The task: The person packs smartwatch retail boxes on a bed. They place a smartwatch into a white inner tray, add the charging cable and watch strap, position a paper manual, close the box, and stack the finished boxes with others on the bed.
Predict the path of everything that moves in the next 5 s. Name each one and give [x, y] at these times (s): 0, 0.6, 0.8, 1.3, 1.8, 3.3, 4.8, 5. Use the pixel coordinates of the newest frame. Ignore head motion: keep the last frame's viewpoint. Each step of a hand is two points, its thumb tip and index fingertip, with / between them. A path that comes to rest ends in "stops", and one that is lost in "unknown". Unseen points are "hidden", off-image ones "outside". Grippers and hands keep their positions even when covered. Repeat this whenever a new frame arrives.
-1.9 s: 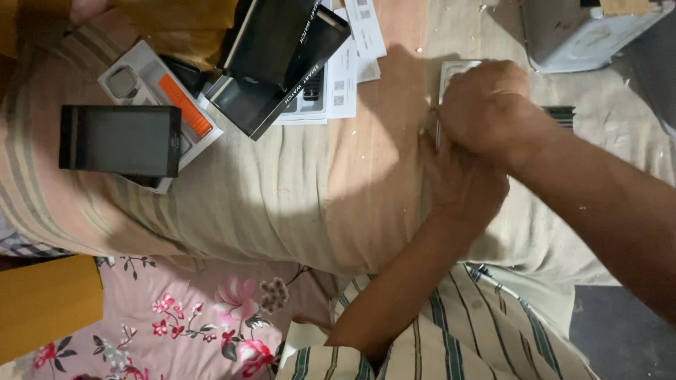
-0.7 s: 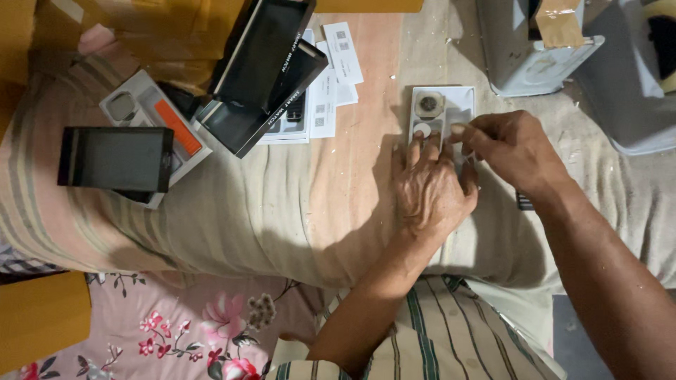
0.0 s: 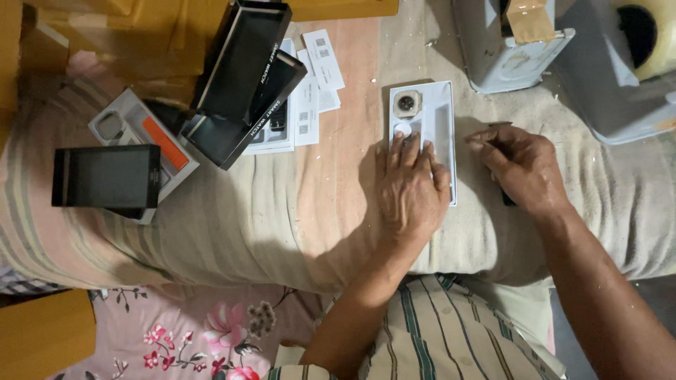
black watch strap: [505, 169] [505, 169] [505, 169] [505, 169] [505, 169] [505, 169] [491, 168] [460, 162]
left hand: [436, 163]/[427, 144] [442, 155]/[423, 152] [453, 154]/[432, 154] [423, 152]/[417, 150] [414, 149]/[414, 145] [412, 149]/[404, 143] stops
right hand: [478, 146]/[472, 141] [452, 186]/[463, 160] [455, 195]/[462, 160] [448, 182]/[461, 165] [454, 170]/[461, 164] [456, 157]/[466, 159] [496, 166]/[511, 161] [476, 157]/[488, 151]

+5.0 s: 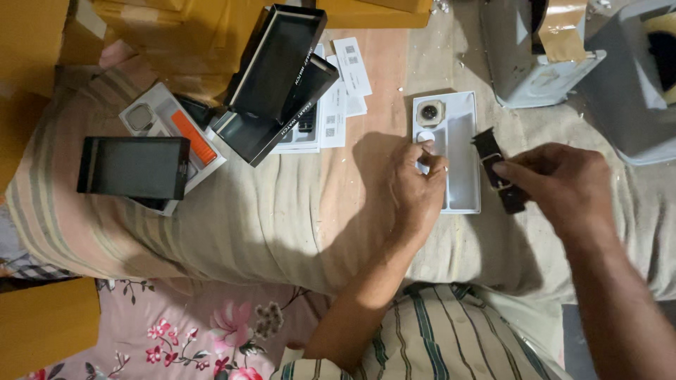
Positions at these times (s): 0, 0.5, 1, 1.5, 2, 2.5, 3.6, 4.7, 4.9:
black watch strap: [500, 172] [469, 166] [458, 170] [457, 170] [456, 168] [462, 165] [461, 156] [463, 165] [467, 167]
left hand: [437, 157]/[430, 149] [443, 157]/[434, 157] [442, 155]/[436, 154] [441, 165]/[445, 157] [452, 168]/[455, 152] [464, 172]/[468, 152] [464, 174]/[463, 158] [463, 207]/[466, 179] [468, 217]/[467, 181]
right hand: [503, 170]/[514, 165] [471, 166]/[484, 162] [468, 175]/[470, 167] [471, 177]/[469, 165] [475, 182]/[469, 165] [484, 201]/[482, 181] [476, 200]/[489, 180] [477, 196]/[488, 186] [484, 193]/[490, 184]

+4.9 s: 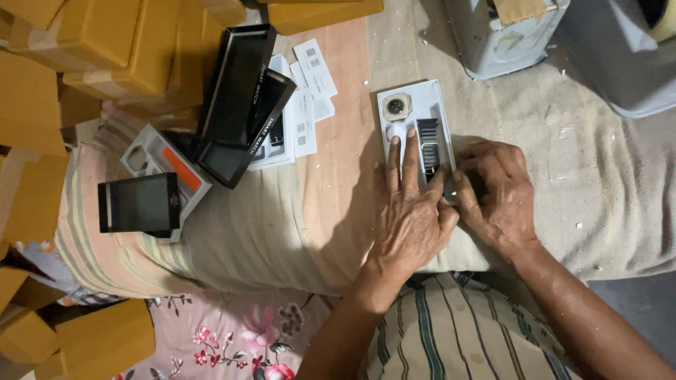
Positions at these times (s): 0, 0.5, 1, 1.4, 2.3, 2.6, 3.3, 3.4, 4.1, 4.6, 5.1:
left hand: [446, 204]/[442, 166] [454, 190]/[439, 143] [469, 193]/[437, 132] [461, 177]/[433, 115] [468, 209]/[439, 158] [467, 215]/[438, 159] [400, 206]/[378, 167] [400, 205]/[377, 166] [410, 214]/[395, 176] [403, 209]/[391, 172] [415, 179]/[399, 142]
right hand: [459, 178]/[464, 167] [483, 169]/[477, 170] [478, 169]/[471, 171] [472, 171]/[472, 180] [465, 173]/[465, 176] [464, 173]/[462, 172] [411, 195]/[428, 144] [410, 194]/[427, 143] [402, 190]/[427, 119] [399, 178]/[428, 110] [423, 200]/[442, 144]

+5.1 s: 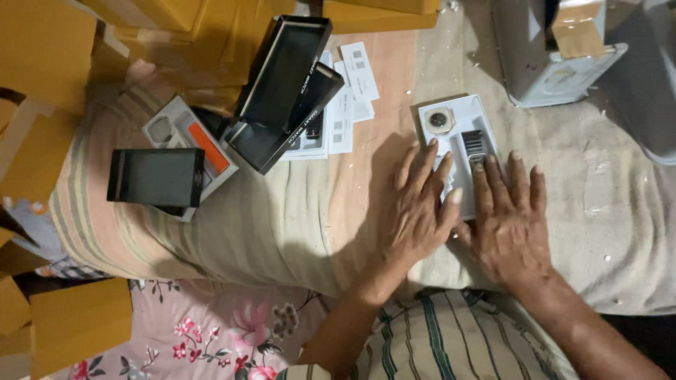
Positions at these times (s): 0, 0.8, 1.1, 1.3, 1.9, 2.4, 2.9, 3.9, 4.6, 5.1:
white smartwatch box tray: [463, 157] [464, 157] [464, 157] [464, 157] [467, 161] [468, 175] [471, 179] [473, 176] [474, 160] [465, 160]
left hand: [457, 192]/[442, 155] [471, 184]/[452, 157] [472, 190]/[453, 160] [470, 190]/[452, 162] [461, 174]/[430, 144] [457, 132]/[444, 106] [475, 110]/[469, 111] [470, 237]/[452, 183] [466, 221]/[456, 177] [456, 214]/[443, 179]
right hand: [453, 216]/[480, 164] [455, 225]/[478, 176] [455, 229]/[478, 177] [456, 228]/[478, 177] [475, 205]/[510, 157] [471, 183]/[503, 137] [471, 127]/[476, 104] [469, 236]/[490, 180] [472, 224]/[499, 174] [469, 216]/[485, 176]

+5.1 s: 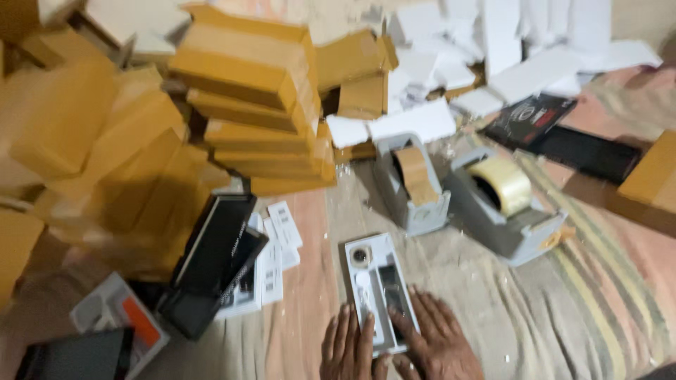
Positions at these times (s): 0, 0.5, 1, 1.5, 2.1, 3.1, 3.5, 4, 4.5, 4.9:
white smartwatch box tray: [379, 294] [378, 292] [376, 291] [375, 293] [381, 290] [392, 276] stops
white paper manual with QR codes: [285, 225] [285, 225] [285, 225] [285, 225] [285, 225] [277, 216] [277, 222] [407, 314] [404, 320] [397, 279]
white paper manual with QR codes: hidden hidden hidden hidden hidden hidden hidden [383, 284] [377, 288] [329, 269]
left hand: [385, 348]/[367, 315] [387, 348]/[364, 313] [371, 285]/[345, 259] [336, 269]/[331, 256] [429, 342]/[357, 297] [304, 227]/[280, 216] [293, 230]/[288, 214] [409, 338]/[411, 329] [346, 284]/[353, 287] [300, 281]/[311, 279]
right hand: [398, 348]/[398, 307] [398, 352]/[405, 303] [391, 296]/[385, 261] [412, 259]/[407, 239] [381, 248]/[378, 229] [424, 304]/[448, 278] [432, 308]/[450, 289] [441, 324]/[438, 324] [435, 323]/[434, 319] [422, 287]/[427, 279]

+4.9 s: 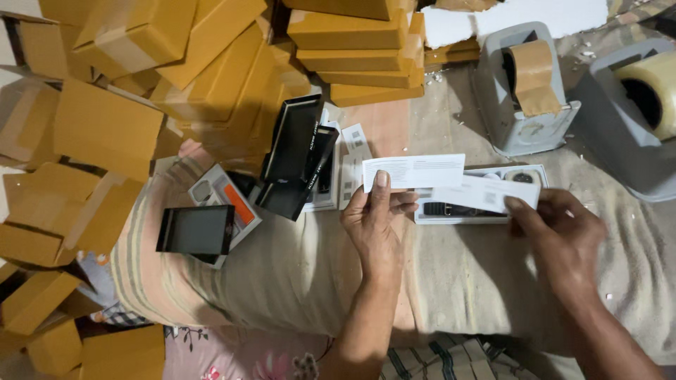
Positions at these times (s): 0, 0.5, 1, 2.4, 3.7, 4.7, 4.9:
white paper manual with QR codes: [486, 194] [398, 167] stops
white paper manual with QR codes: [414, 172] [464, 216] [501, 257] [477, 196] hidden [479, 198] [479, 198]
left hand: [383, 180]/[393, 180] [445, 243]/[455, 237] [470, 237]/[474, 214] [438, 198]/[429, 200] [434, 159]/[505, 179] [503, 231]/[475, 166] [471, 245]/[437, 203]
right hand: [515, 206]/[522, 199] [510, 171]/[483, 174] [525, 236]/[524, 243] [515, 200]/[530, 189] [571, 215]/[573, 207] outside outside

